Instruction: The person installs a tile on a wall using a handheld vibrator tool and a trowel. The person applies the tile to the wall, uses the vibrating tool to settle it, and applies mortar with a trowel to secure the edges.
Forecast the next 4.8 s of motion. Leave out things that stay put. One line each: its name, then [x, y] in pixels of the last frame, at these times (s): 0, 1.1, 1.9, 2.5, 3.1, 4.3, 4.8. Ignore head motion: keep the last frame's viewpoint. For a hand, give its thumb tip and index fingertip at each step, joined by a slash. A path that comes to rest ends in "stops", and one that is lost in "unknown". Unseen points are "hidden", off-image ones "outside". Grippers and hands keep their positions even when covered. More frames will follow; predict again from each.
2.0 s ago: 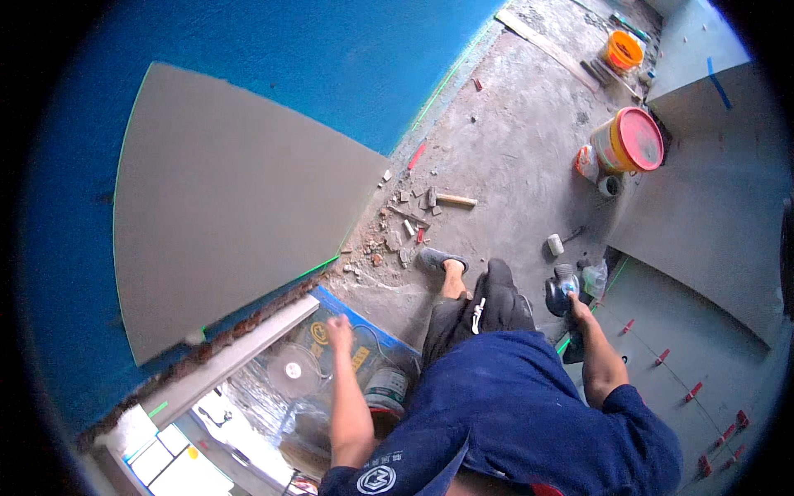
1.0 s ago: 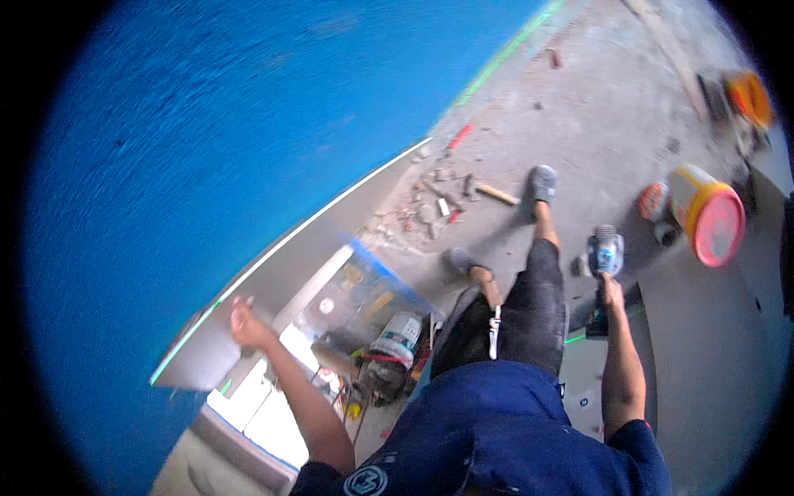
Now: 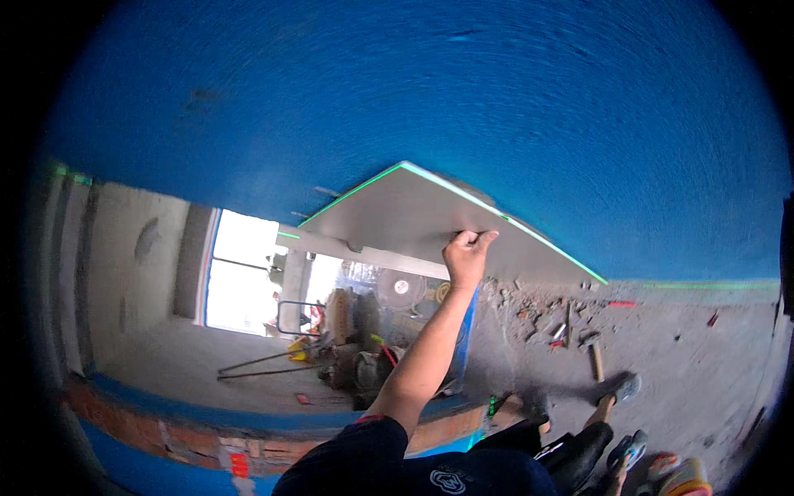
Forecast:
blue and grey handheld tile vibrator: [628, 453] [559, 378] [516, 374] [445, 366] [432, 369] [433, 397] [416, 383]
trowel with green handle: [377, 341] [377, 341] [377, 341] [377, 341] [377, 341] [427, 339] [435, 287]
left hand: [495, 233]/[483, 243] [499, 377]/[496, 380] [516, 380]/[526, 389] [446, 366]/[452, 367] [430, 364]/[434, 368] [431, 397]/[432, 400] [413, 377]/[414, 379]
right hand: [630, 450]/[611, 455] [556, 385]/[562, 406] [516, 393]/[528, 390] [420, 336]/[430, 340] [381, 350]/[377, 347] [419, 348]/[430, 349] [419, 294]/[418, 301]

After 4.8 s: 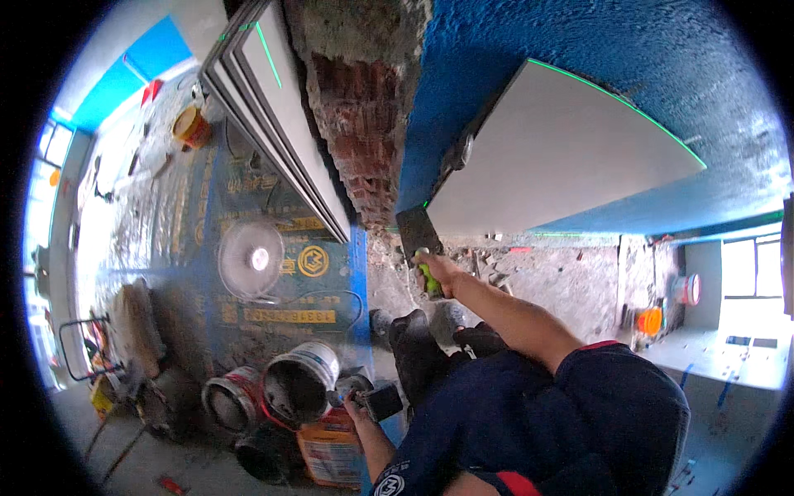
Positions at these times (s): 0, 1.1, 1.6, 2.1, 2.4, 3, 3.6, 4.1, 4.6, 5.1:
blue and grey handheld tile vibrator: [357, 393] [300, 372] [301, 383] [310, 386] [332, 378] [379, 405] [446, 301] [522, 306] [481, 253] [478, 242]
trowel with green handle: [422, 243] [452, 207] [483, 193] [485, 186] [446, 250] [285, 380] stops
left hand: [345, 388]/[349, 389] [304, 367]/[311, 365] [316, 373]/[322, 373] [325, 371]/[330, 372] [342, 380]/[348, 382] [392, 405]/[392, 407] [475, 330]/[468, 320] [502, 294]/[496, 303] [464, 248]/[462, 249] [464, 238]/[465, 244]
right hand: [413, 256]/[416, 267] [432, 217]/[433, 233] [479, 216]/[482, 234] [477, 267]/[479, 292] [431, 345]/[447, 345] [339, 407]/[351, 400] [456, 317]/[453, 330] [532, 327]/[537, 322] [483, 264]/[488, 257] [478, 255]/[483, 247]

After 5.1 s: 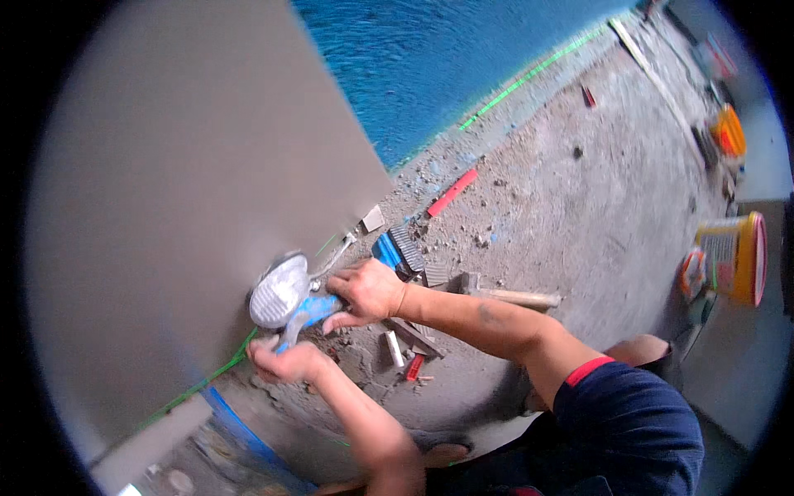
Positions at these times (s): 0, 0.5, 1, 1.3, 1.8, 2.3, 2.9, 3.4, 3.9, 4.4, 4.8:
blue and grey handheld tile vibrator: [306, 304] [306, 308] [314, 284] [358, 247] [360, 250] [364, 248] [367, 242] [273, 312] [276, 332] stops
left hand: [253, 345]/[274, 346] [251, 354]/[270, 357] [256, 320]/[274, 323] [295, 276]/[314, 276] [298, 293]/[313, 295] [303, 291]/[315, 288] [306, 276]/[322, 285] [198, 372]/[220, 361] [246, 362]/[254, 354] [250, 363]/[262, 359] [267, 350]/[266, 359]
right hand: [331, 331]/[339, 288] [330, 332]/[340, 295] [341, 313]/[345, 272] [384, 276]/[393, 240] [391, 270]/[403, 236] [395, 266]/[409, 235] [398, 267]/[409, 234] [316, 337]/[317, 283] [307, 344]/[308, 306] [321, 333]/[313, 299] [312, 337]/[310, 314]

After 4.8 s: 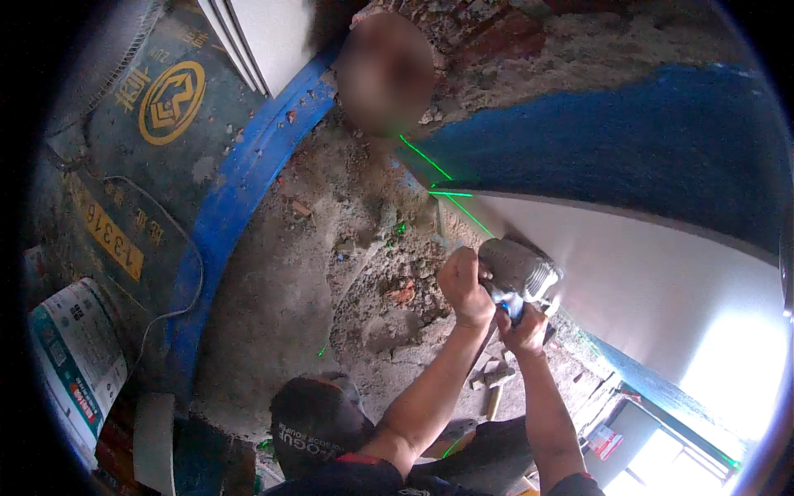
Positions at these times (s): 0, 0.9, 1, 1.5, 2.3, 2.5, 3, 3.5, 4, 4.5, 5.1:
blue and grey handheld tile vibrator: [514, 284] [624, 333] [623, 330] [618, 343] [654, 325] [700, 367] [747, 408] hidden [717, 401] [686, 402] [714, 431]
left hand: [484, 266]/[475, 268] [615, 295]/[597, 322] [619, 305]/[595, 326] [617, 329]/[599, 345] [683, 280]/[651, 299] [760, 354]/[723, 379] unknown
right hand: [497, 309]/[515, 301] [582, 359]/[606, 331] [579, 359]/[603, 336] [570, 375]/[595, 341] [602, 370]/[627, 335] [648, 395]/[665, 364] [681, 430]/[681, 413] unknown

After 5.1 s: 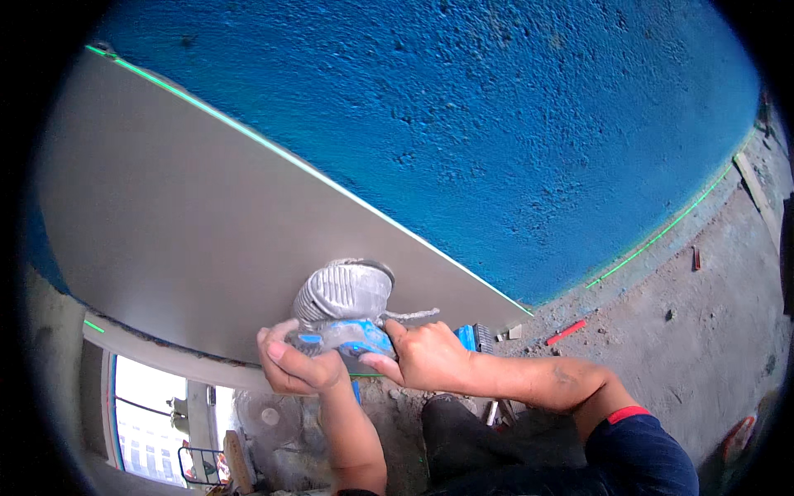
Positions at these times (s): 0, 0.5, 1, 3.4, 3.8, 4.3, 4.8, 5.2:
blue and grey handheld tile vibrator: [355, 322] [311, 303] [154, 237] [669, 417] [673, 422] [680, 428] stops
left hand: [272, 343]/[294, 326] [196, 337]/[218, 302] [52, 272]/[79, 238] [259, 206]/[205, 189] [240, 237]/[193, 219] [86, 286]/[87, 298] [110, 301]/[117, 306] [101, 310]/[109, 312]
right hand: [367, 360]/[395, 332] [332, 350]/[371, 324] [159, 300]/[254, 288] [664, 422]/[680, 420] [603, 328]/[621, 301] unknown

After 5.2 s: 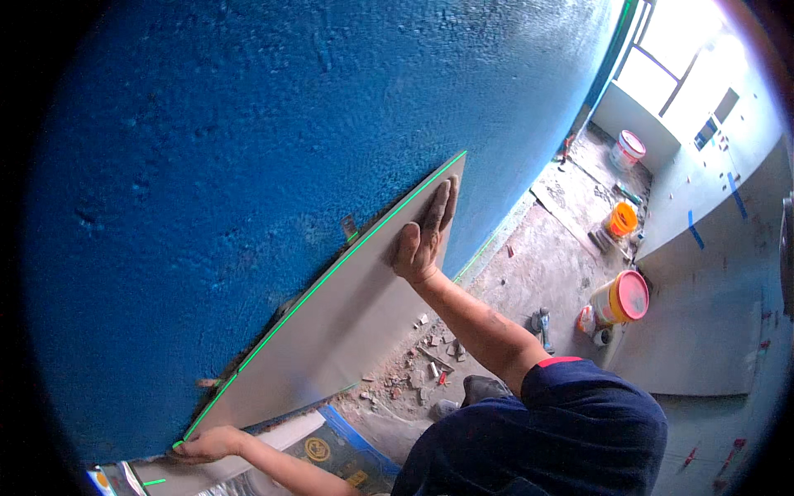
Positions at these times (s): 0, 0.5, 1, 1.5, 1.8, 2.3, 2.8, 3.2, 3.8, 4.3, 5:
left hand: [174, 446]/[167, 446] [176, 449]/[170, 450] [765, 370]/[766, 360] [758, 264]/[755, 261] [755, 268]/[751, 269] [736, 228]/[733, 234] [693, 100]/[692, 108] [684, 82]/[683, 91] [678, 72]/[677, 80] [699, 103]/[696, 109] [697, 212]/[689, 212]
right hand: [409, 228]/[446, 185] [392, 307]/[397, 280] [603, 382]/[599, 389] [604, 395]/[599, 400] [578, 431]/[571, 433] [463, 404]/[455, 401] [570, 375]/[563, 376] [596, 331]/[592, 329] [671, 273]/[666, 276] [554, 254]/[548, 253] [561, 250]/[554, 254]

